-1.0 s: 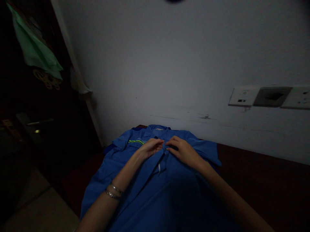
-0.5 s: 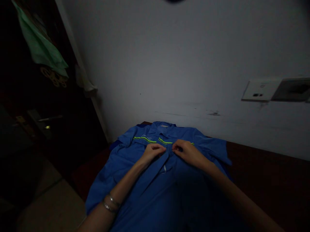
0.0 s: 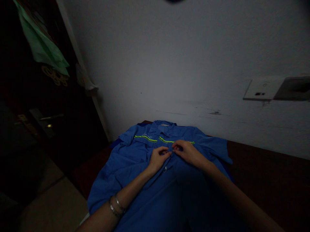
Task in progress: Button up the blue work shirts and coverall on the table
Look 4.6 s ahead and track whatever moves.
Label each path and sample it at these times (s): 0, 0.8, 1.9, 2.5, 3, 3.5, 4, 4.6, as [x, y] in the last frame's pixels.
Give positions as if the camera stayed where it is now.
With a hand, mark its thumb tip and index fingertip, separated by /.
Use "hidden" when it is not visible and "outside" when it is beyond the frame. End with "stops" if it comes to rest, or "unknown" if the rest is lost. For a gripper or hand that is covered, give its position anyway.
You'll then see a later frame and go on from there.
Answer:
left hand: [172, 153]/[170, 150] [167, 151]/[167, 149] [174, 155]/[170, 157] [171, 155]/[169, 155] [169, 151]/[168, 152] [167, 148]/[168, 150] [167, 148]/[166, 148] [170, 152]/[168, 154]

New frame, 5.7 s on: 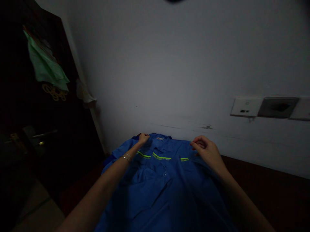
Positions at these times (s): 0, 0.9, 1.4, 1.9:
light blue short-sleeved work shirt: [160, 185] [161, 174] [152, 178] [151, 184]
right hand: [191, 143]/[194, 143] [191, 143]/[192, 144] [178, 132]/[175, 126] [159, 112]/[157, 113]

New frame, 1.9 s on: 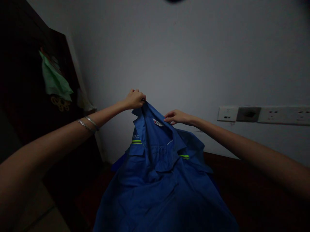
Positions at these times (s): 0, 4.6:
light blue short-sleeved work shirt: [162, 177] [105, 179]
left hand: [144, 102]/[145, 102] [160, 158]/[158, 155]
right hand: [164, 121]/[162, 122] [224, 221]/[206, 207]

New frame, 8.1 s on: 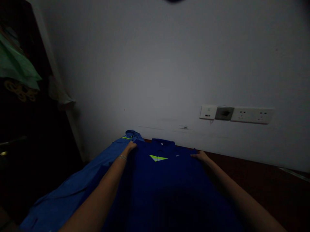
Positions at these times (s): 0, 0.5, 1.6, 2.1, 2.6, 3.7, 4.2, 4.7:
dark blue long-sleeved coverall: [160, 190] [159, 188] [158, 186] [152, 196] [152, 201] [150, 208] [154, 206] [159, 203]
left hand: [137, 146]/[136, 146] [133, 129]/[132, 130] [133, 151]/[133, 149] [130, 161]/[128, 159] [131, 157]/[131, 156] [159, 140]/[160, 143] [179, 137]/[180, 137] [181, 193]/[185, 182]

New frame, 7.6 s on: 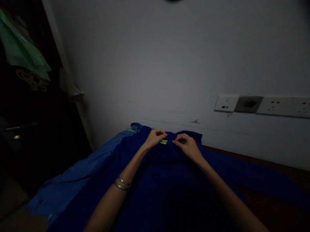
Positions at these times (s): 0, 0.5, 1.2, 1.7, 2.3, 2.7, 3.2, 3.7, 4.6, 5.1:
left hand: [168, 135]/[166, 137] [173, 141]/[170, 139] [173, 144]/[169, 145] [170, 146]/[169, 146] [168, 144]/[168, 144] [169, 144]/[168, 144] [172, 146]/[170, 146] [170, 145]/[170, 145] [170, 147]/[170, 147] [170, 145]/[171, 145]

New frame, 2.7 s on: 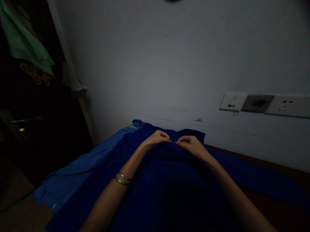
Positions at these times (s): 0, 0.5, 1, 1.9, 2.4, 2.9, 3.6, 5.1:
right hand: [176, 143]/[177, 145] [177, 143]/[177, 145] [177, 143]/[176, 144] [177, 143]/[177, 144] [177, 143]/[177, 143] [177, 143]/[176, 144] [175, 145]/[171, 138] [176, 145]/[174, 144]

